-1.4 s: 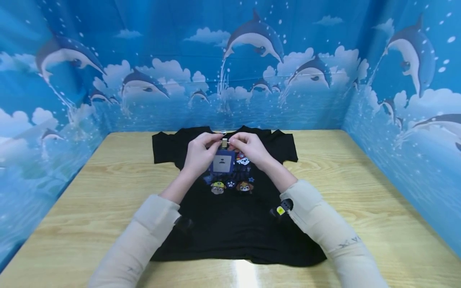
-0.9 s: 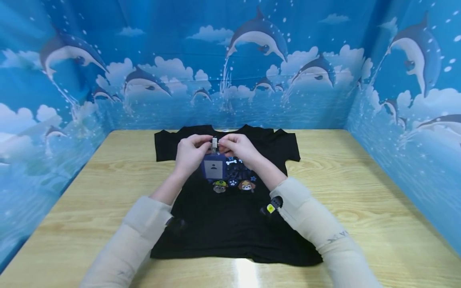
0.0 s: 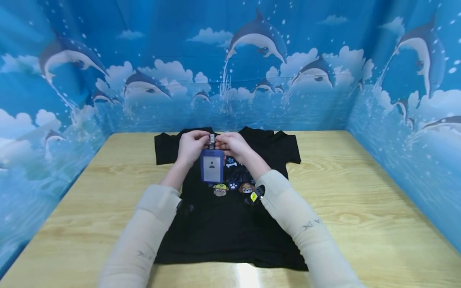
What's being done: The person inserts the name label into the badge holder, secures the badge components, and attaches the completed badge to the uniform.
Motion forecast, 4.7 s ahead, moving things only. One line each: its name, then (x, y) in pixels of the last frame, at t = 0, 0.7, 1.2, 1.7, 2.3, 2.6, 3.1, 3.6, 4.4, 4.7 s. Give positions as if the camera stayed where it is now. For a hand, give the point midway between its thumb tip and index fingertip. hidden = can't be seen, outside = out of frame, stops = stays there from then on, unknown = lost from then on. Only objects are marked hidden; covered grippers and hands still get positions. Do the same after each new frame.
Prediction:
blue ID badge holder with metal clip: (212, 167) (211, 168) (212, 169) (210, 170) (203, 176) (199, 176) (197, 177) stops
left hand: (208, 135) (208, 136) (210, 137) (206, 137) (199, 145) (193, 145) (189, 147) (190, 150) (195, 152) (196, 152)
right hand: (215, 138) (215, 140) (216, 139) (212, 139) (208, 147) (210, 149) (205, 153) stops

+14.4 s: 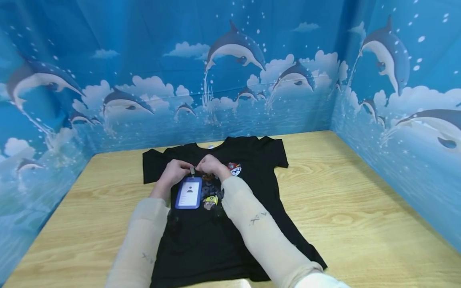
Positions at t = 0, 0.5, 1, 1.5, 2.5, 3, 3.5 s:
left hand: (190, 168) (190, 169) (190, 169) (190, 171) (190, 170) (188, 165) (175, 166)
right hand: (197, 170) (197, 170) (197, 170) (197, 170) (197, 170) (201, 168) (218, 150)

